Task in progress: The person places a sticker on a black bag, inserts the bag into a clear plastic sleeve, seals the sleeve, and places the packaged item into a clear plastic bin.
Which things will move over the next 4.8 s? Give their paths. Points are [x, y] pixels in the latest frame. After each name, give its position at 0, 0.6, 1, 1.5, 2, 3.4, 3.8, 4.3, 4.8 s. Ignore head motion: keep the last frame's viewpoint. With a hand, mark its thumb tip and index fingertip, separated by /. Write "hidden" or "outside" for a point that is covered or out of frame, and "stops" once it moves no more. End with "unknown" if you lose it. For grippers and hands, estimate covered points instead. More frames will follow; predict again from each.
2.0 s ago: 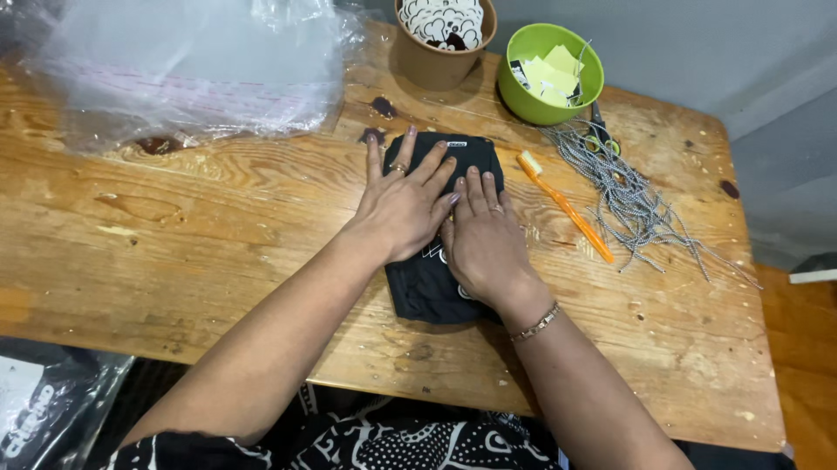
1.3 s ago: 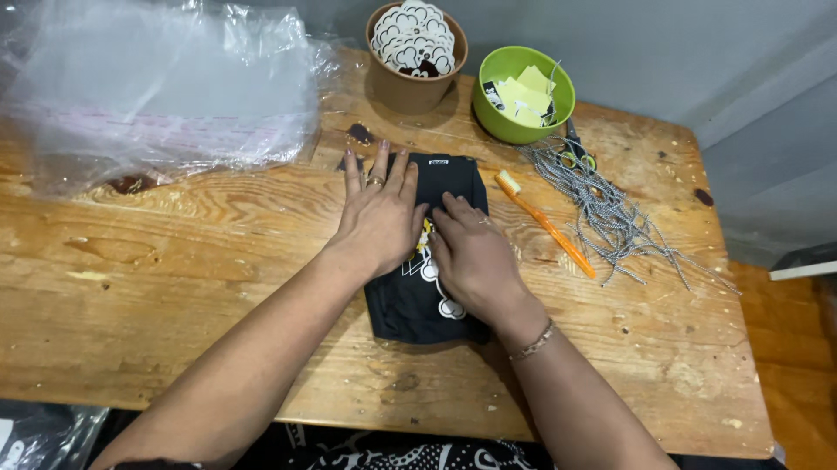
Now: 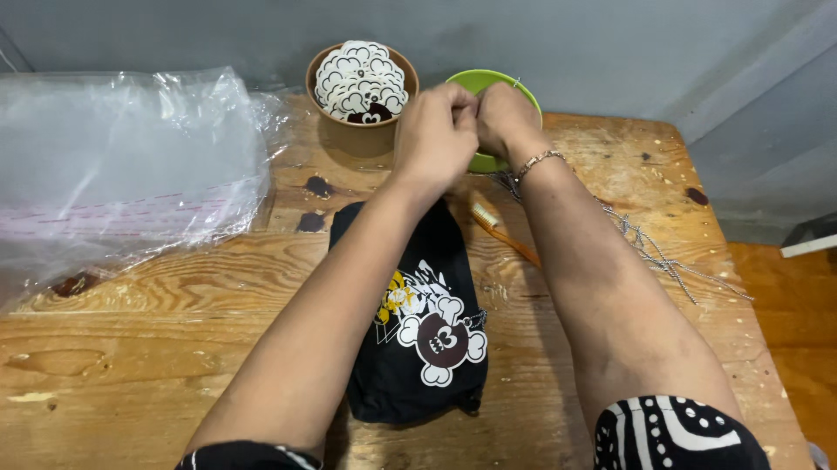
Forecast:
small square logo sticker: hidden [485, 100] [454, 205] [404, 322] [404, 329] [372, 328] [364, 343] stops
left hand: [460, 116]/[479, 113] [485, 110]/[456, 81] [444, 197]/[445, 195] [372, 293]/[388, 292] [386, 326]/[395, 318] [352, 318]/[326, 294] stops
right hand: [473, 115]/[478, 131] [491, 84]/[500, 81] [468, 193]/[460, 187] [415, 313]/[408, 305] [417, 317]/[408, 309] [387, 338]/[374, 326] [369, 354]/[362, 347] [373, 348]/[358, 349] [387, 344]/[382, 341]

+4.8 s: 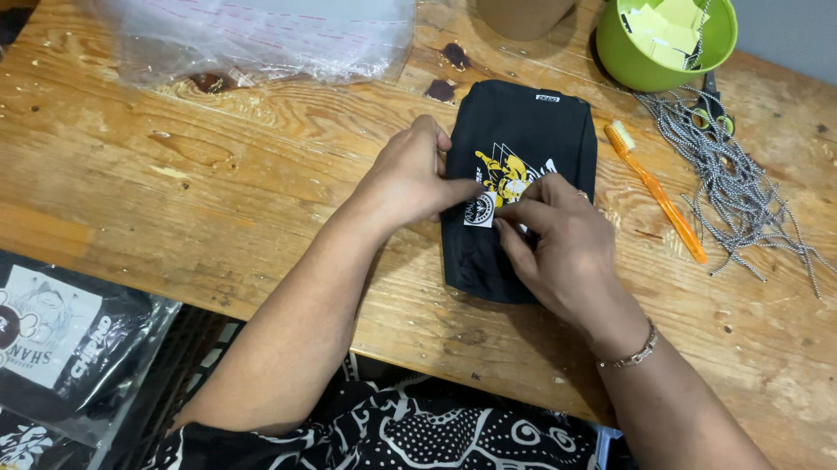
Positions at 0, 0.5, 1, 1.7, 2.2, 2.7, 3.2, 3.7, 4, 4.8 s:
folded black printed fabric bag: [518, 192] [517, 195] [517, 195] [520, 191] [520, 190] [517, 204] [518, 206] [520, 212] stops
small square logo sticker: [480, 209] [482, 208] [481, 210] [482, 204] [491, 170] [488, 179] [482, 207] [485, 223] [485, 220] [478, 233]
left hand: [472, 189]/[447, 155] [497, 213]/[448, 149] [479, 217]/[448, 152] [461, 211]/[446, 156] [455, 214]/[451, 157] [452, 231]/[464, 128] [463, 234]/[471, 132] [473, 234]/[470, 142] [467, 226]/[468, 140] [478, 244]/[475, 142]
right hand: [501, 220]/[496, 216] [576, 184]/[559, 173] [509, 215]/[511, 192] [489, 224]/[496, 189] [503, 190]/[508, 157] [495, 198]/[504, 165] [487, 225]/[496, 197] [488, 249]/[494, 205] [496, 252]/[496, 207] [498, 247]/[493, 224]

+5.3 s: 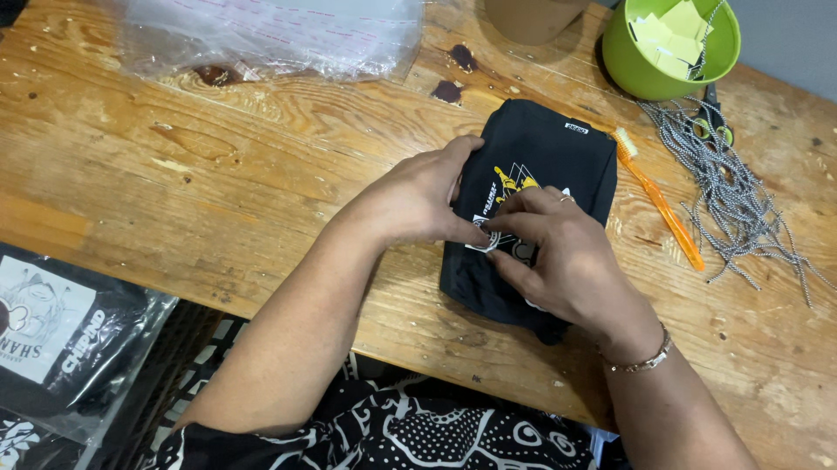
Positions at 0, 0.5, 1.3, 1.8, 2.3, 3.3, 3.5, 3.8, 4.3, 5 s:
clear plastic sleeve: [268, 29] [268, 29] [268, 29] [268, 29] outside outside hidden outside outside outside
left hand: [482, 246]/[478, 147] [508, 218]/[469, 138] [428, 90]/[414, 78] [346, 54]/[334, 37] [326, 47]/[331, 42] [387, 0]/outside outside outside outside outside
right hand: [492, 253]/[487, 230] [608, 191]/[596, 181] [558, 185]/[569, 184] [529, 182]/[537, 179] [414, 74]/[425, 60] outside outside outside [531, 1]/outside [501, 68]/[552, 83]

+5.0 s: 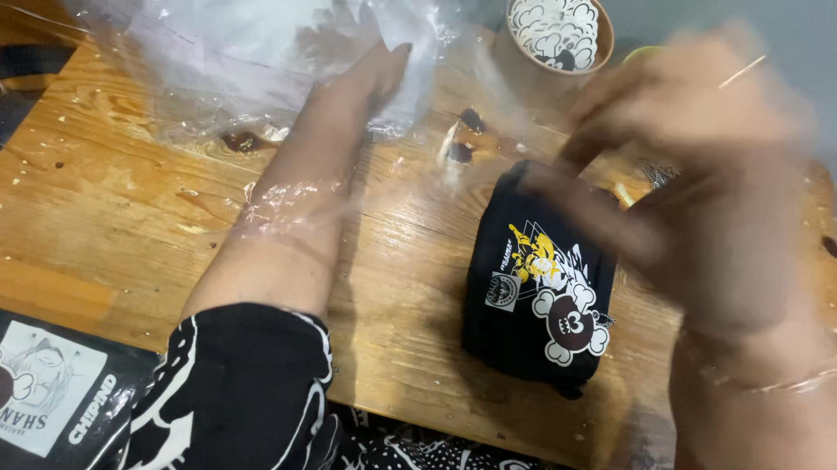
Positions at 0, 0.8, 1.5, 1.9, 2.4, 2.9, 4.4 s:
clear plastic sleeve: [392, 137] [424, 271] [482, 272] [495, 271] [509, 251] [507, 262] [532, 273]
left hand: [409, 38]/[367, 6] [476, 162]/[481, 155] [540, 413]/[588, 402] [597, 382]/[714, 354] [560, 242]/[558, 228] [568, 246]/[572, 236] [600, 294]/[573, 226]
right hand: [529, 153]/[578, 169] [576, 310]/[589, 311] [623, 198]/[621, 194] [636, 209]/[619, 208] [637, 217]/[639, 201] [626, 219]/[647, 200] [621, 259]/[570, 229]

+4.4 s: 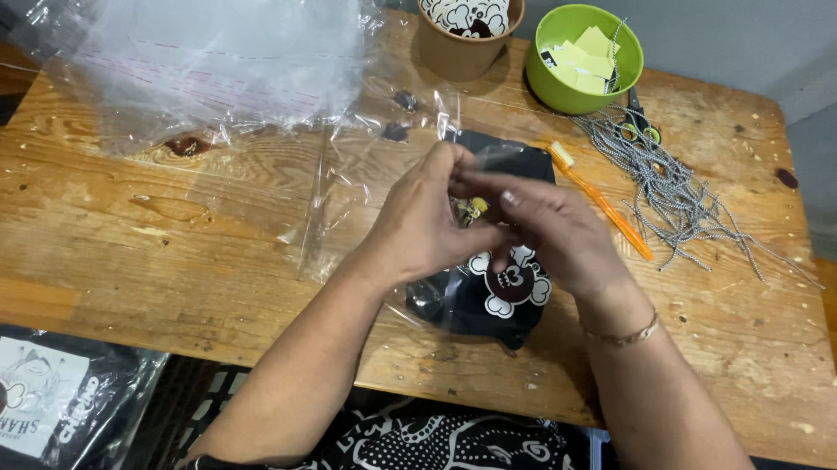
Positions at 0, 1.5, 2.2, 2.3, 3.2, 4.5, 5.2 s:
folded black printed fabric bag: [484, 242] [541, 240] [548, 243] [556, 241] [552, 248] [499, 227] [491, 226]
clear plastic sleeve: [392, 202] [372, 198] [376, 211] [377, 205] [372, 221] [375, 199] [371, 192]
left hand: [506, 234]/[477, 176] [433, 187]/[421, 148] [439, 189]/[432, 158] [437, 182]/[430, 158] [456, 193]/[469, 162] [463, 225]/[467, 189] [429, 262]/[422, 245]
right hand: [506, 193]/[467, 176] [539, 196]/[549, 171] [549, 207]/[556, 173] [565, 205]/[566, 168] [556, 208]/[551, 175] [509, 196]/[515, 179] [514, 171]/[527, 175]

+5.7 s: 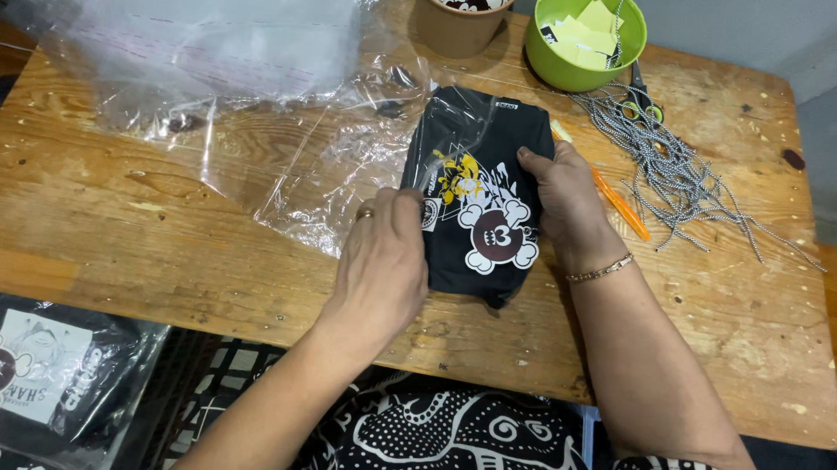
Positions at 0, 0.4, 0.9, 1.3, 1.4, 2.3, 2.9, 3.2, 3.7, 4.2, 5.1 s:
folded black printed fabric bag: [476, 196] [471, 187] [476, 181] [471, 178] [466, 175] [429, 177] [420, 181] [408, 196] [411, 192] [427, 204] [442, 200]
clear plastic sleeve: [360, 163] [360, 159] [359, 150] [369, 144] [367, 144] [370, 167] [371, 168] [368, 169] [374, 172] [396, 171] [433, 159]
left hand: [411, 253]/[415, 204] [423, 266]/[417, 254] [402, 276]/[396, 252] [407, 270]/[399, 265] [419, 275]/[414, 271] [485, 187]/[465, 138] [542, 166]/[511, 112] [558, 173]/[539, 121] [486, 232]/[454, 163] [481, 258]/[480, 188] [496, 278]/[443, 206]
right hand: [510, 143]/[519, 146] [519, 136]/[526, 143] [532, 134]/[534, 143] [535, 138]/[534, 147] [527, 137]/[528, 145] [494, 172]/[488, 177] [486, 195]/[475, 186] [513, 203]/[499, 196] [492, 179]/[486, 116] [506, 172]/[508, 136] [562, 215]/[561, 212]

